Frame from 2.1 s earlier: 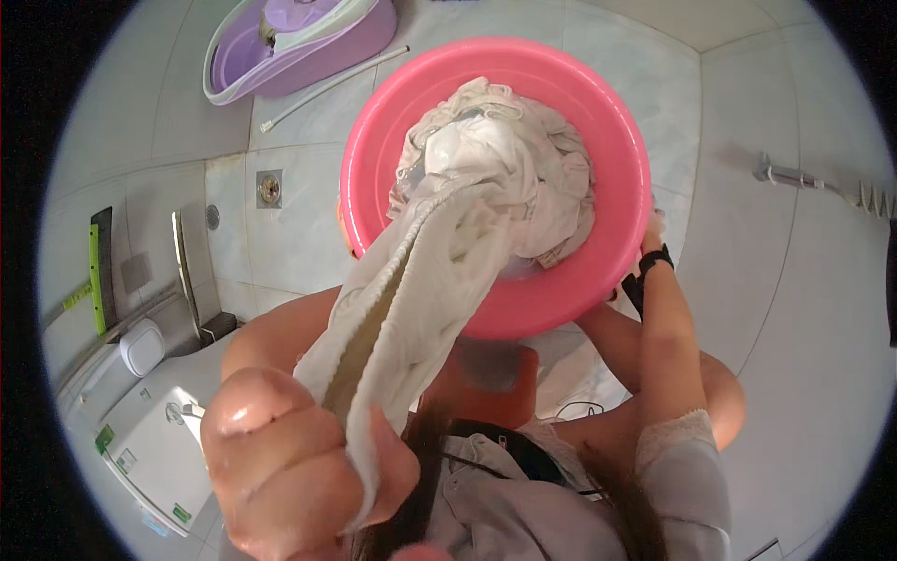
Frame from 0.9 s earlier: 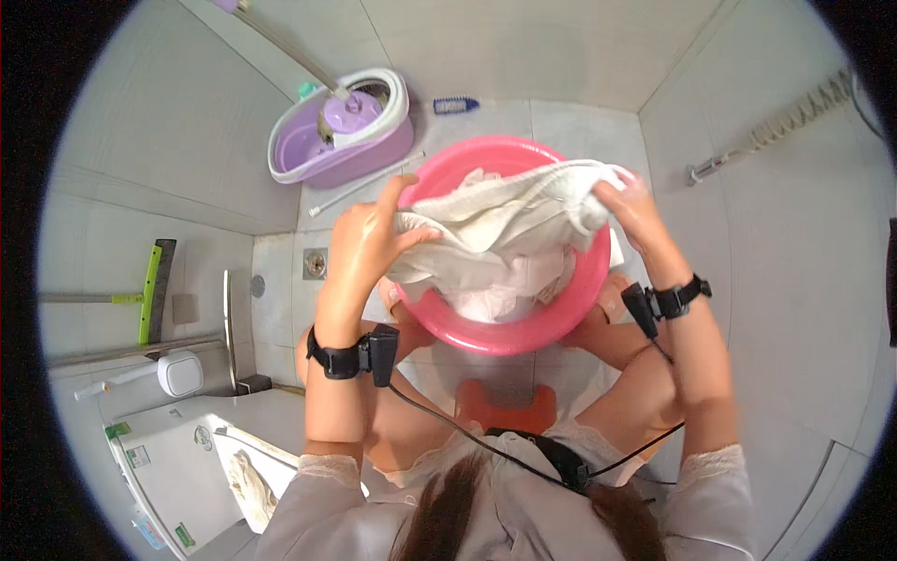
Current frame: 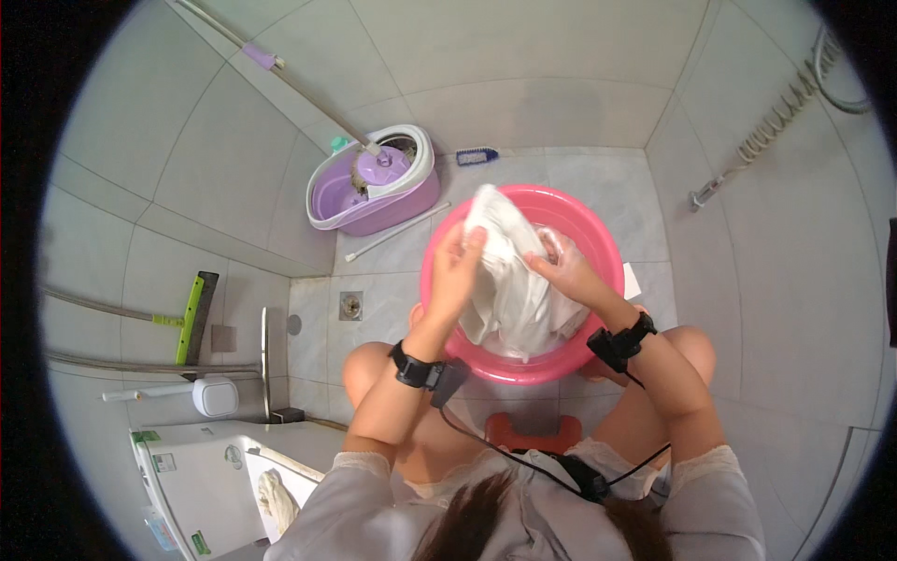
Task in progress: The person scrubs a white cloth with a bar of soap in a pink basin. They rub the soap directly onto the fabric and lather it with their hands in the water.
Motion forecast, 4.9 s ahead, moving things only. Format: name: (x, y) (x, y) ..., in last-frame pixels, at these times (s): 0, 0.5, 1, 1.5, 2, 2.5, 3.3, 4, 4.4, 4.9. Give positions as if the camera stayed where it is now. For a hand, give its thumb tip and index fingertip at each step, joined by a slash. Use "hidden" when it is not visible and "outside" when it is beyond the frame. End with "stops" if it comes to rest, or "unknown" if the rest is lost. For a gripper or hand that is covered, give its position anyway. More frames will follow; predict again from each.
white cloth garment: (505, 266) (504, 276) (500, 260) (518, 268) (530, 286) (530, 289) (485, 254) (528, 263) (530, 278) (528, 269)
left hand: (482, 232)/(489, 226) (482, 260)/(481, 248) (468, 212)/(469, 213) (548, 246)/(541, 254) (548, 245)/(539, 253) (543, 244)/(537, 251) (455, 210)/(460, 202) (546, 240)/(539, 255) (549, 245)/(541, 256) (550, 253)/(541, 265)
right hand: (529, 248)/(530, 231) (517, 248)/(517, 243) (530, 261)/(524, 248) (542, 229)/(523, 239) (536, 237)/(526, 236) (537, 240)/(531, 238) (520, 234)/(516, 230) (545, 232)/(529, 244) stops

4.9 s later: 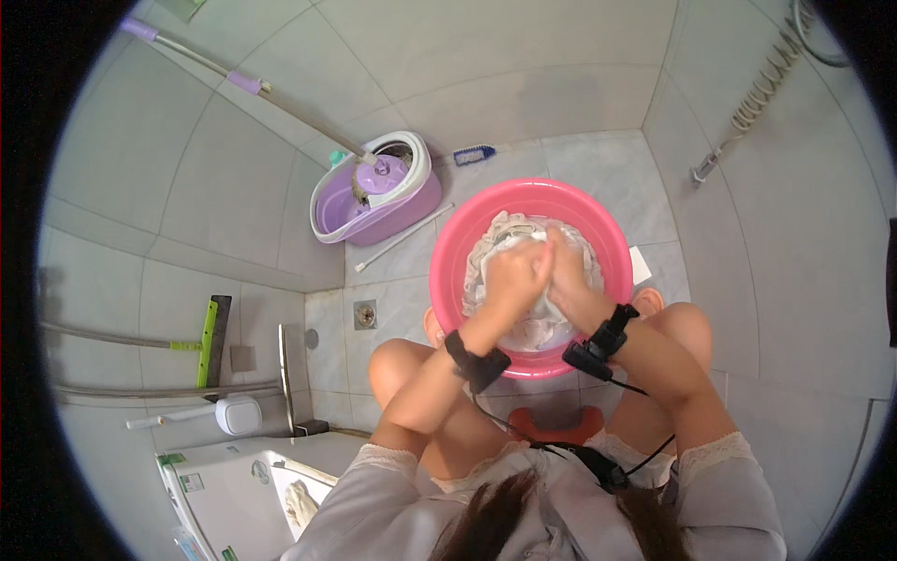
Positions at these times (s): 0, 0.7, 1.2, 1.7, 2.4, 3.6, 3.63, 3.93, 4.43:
white cloth garment: (533, 264) (542, 276) (534, 265) (492, 231) (540, 251) (538, 256) (541, 252) (546, 249) (536, 253)
left hand: (553, 245)/(546, 258) (545, 238)/(540, 251) (542, 236)/(533, 242) (470, 194)/(474, 190) (544, 223)/(535, 230) (540, 236)/(532, 244) (543, 239)/(535, 247) (548, 241)/(540, 246) (544, 234)/(536, 239)
right hand: (548, 227)/(538, 237) (544, 222)/(533, 230) (545, 208)/(534, 213) (519, 231)/(516, 216) (555, 204)/(543, 212) (544, 217)/(538, 221) stops

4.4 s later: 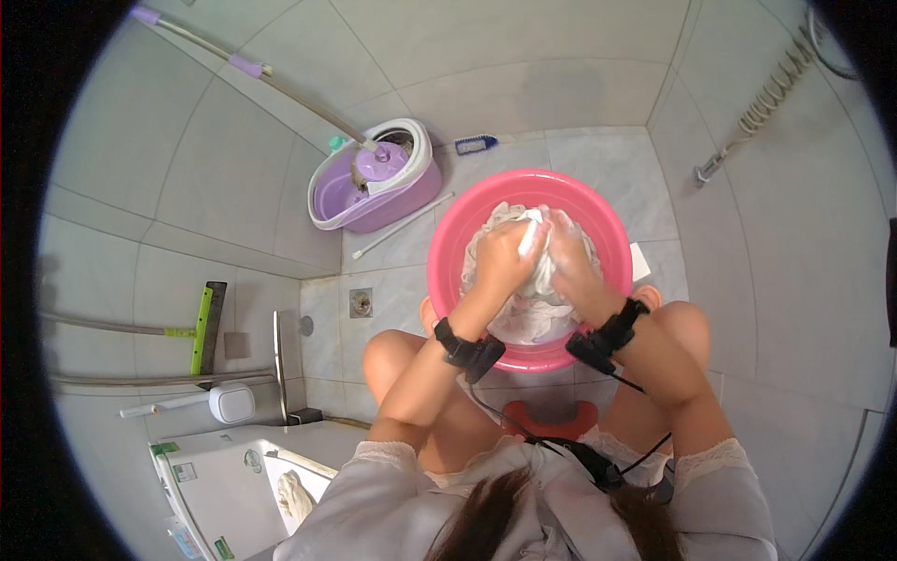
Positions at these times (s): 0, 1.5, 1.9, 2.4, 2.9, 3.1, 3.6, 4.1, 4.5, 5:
white cloth garment: (535, 245) (538, 246) (517, 231) (523, 202) (539, 222) (553, 219) (561, 223) (546, 228) (556, 223) (562, 229)
left hand: (544, 227)/(536, 231) (549, 234)/(540, 237) (511, 200)/(493, 173) (511, 206)/(506, 193) (533, 208)/(529, 204) (540, 222)/(537, 212) (552, 234)/(548, 229) (549, 233)/(544, 220) (546, 234)/(542, 218) (558, 240)/(555, 228)
right hand: (548, 205)/(538, 209) (542, 205)/(531, 212) (508, 239)/(509, 209) (528, 212)/(528, 189) (535, 220)/(534, 211) (542, 217)/(538, 211) (563, 211)/(544, 204) (558, 210)/(543, 211) (559, 210)/(544, 208) (563, 215)/(546, 213)

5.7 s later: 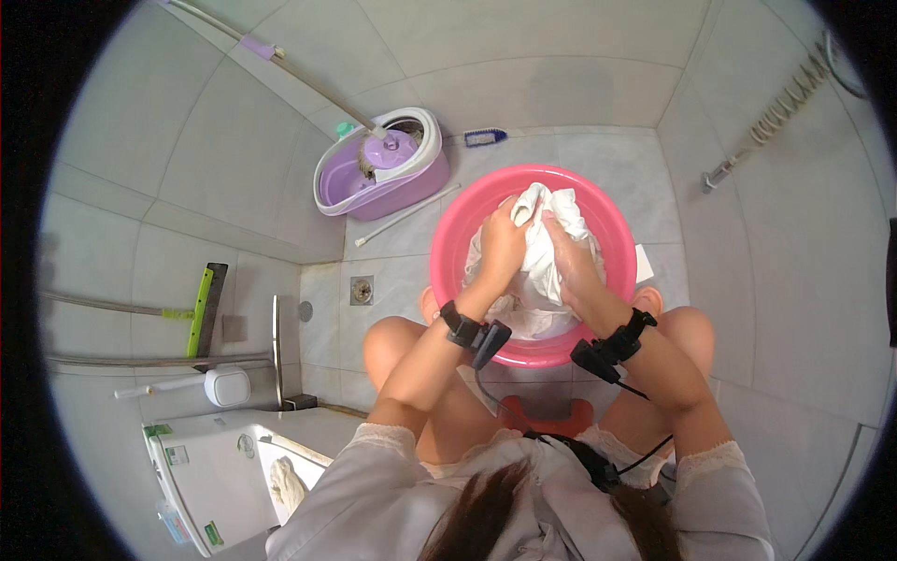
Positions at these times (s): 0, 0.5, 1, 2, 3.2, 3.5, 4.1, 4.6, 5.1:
white cloth garment: (542, 231) (554, 224) (569, 218) (538, 208) (553, 230) (568, 226) (545, 231) (527, 217) (538, 231)
left hand: (545, 223)/(544, 213) (552, 225)/(551, 213) (552, 231)/(553, 218) (510, 205)/(510, 187) (566, 237)/(557, 228) (570, 237)/(560, 220) (539, 214)/(538, 210) (518, 210)/(497, 187) (545, 228)/(538, 208)
right hand: (550, 214)/(543, 206) (566, 209)/(554, 205) (567, 203)/(551, 203) (563, 199)/(558, 184) (561, 212)/(540, 214) (568, 208)/(551, 212) (556, 208)/(540, 199) (528, 213)/(535, 196) (560, 207)/(547, 214)

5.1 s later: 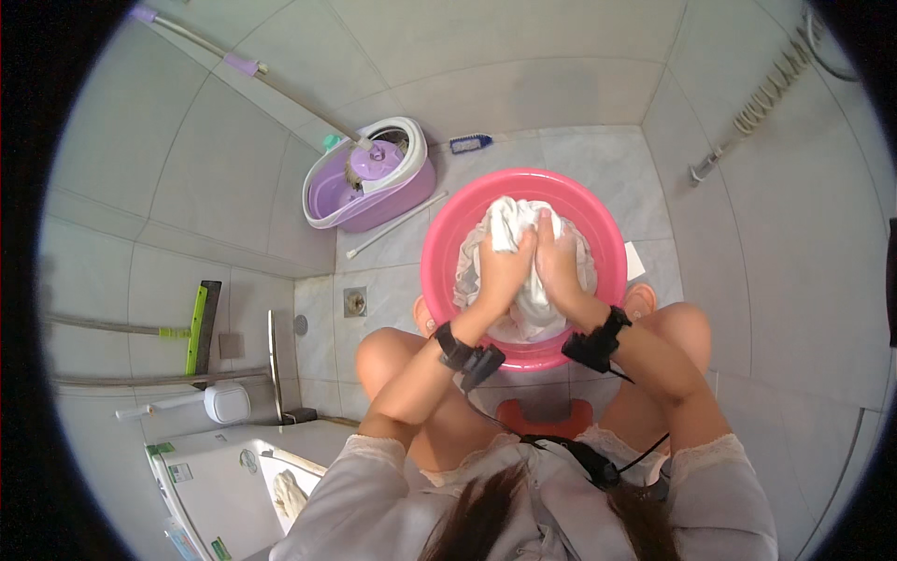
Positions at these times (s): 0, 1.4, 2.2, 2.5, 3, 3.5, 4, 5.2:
white cloth garment: (523, 236) (521, 232) (534, 205) (522, 196) (542, 218) (548, 224) (533, 222) (521, 220)
left hand: (530, 233)/(522, 212) (521, 226)/(513, 206) (532, 229)/(528, 203) (509, 203)/(510, 195) (540, 213)/(527, 216) (549, 231)/(533, 233) (526, 226)/(521, 206) (521, 218)/(520, 205)
right hand: (544, 210)/(531, 218) (530, 213)/(534, 207) (552, 196)/(540, 188) (523, 204)/(535, 182) (546, 209)/(564, 193) (548, 213)/(543, 213) (538, 208)/(532, 193) (528, 224)/(544, 203)

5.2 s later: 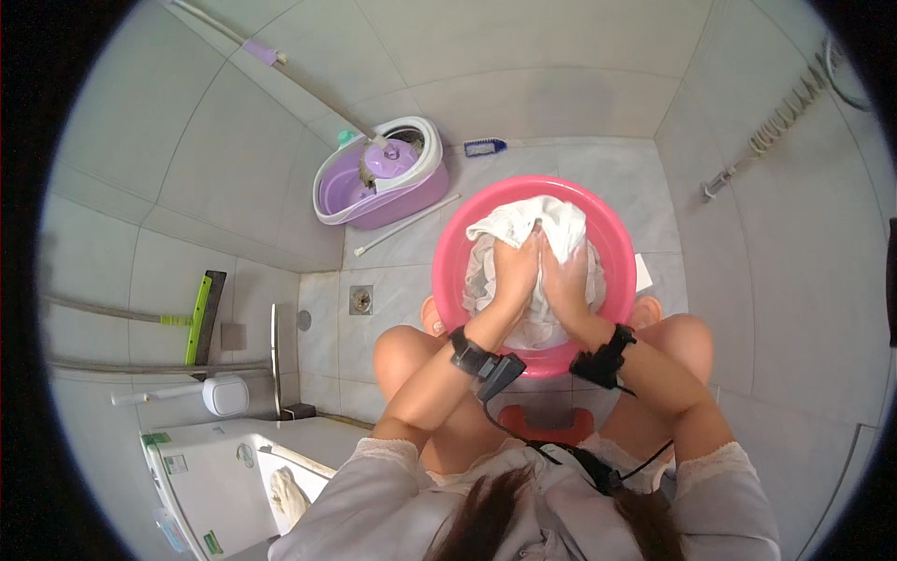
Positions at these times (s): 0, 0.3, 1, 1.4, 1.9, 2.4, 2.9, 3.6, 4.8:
left hand: (539, 226)/(539, 212) (540, 222)/(539, 210) (531, 225)/(528, 211) (535, 243)/(536, 219) (520, 222)/(520, 205) (546, 221)/(541, 211) (555, 239)/(547, 211) (549, 236)/(541, 219) (528, 227)/(526, 208)
right hand: (546, 232)/(561, 212) (545, 230)/(560, 209) (545, 222)/(547, 209) (550, 223)/(547, 193) (553, 209)/(550, 196) (554, 219)/(564, 209) (569, 202)/(559, 202) (558, 228)/(557, 222) (549, 213)/(551, 211)

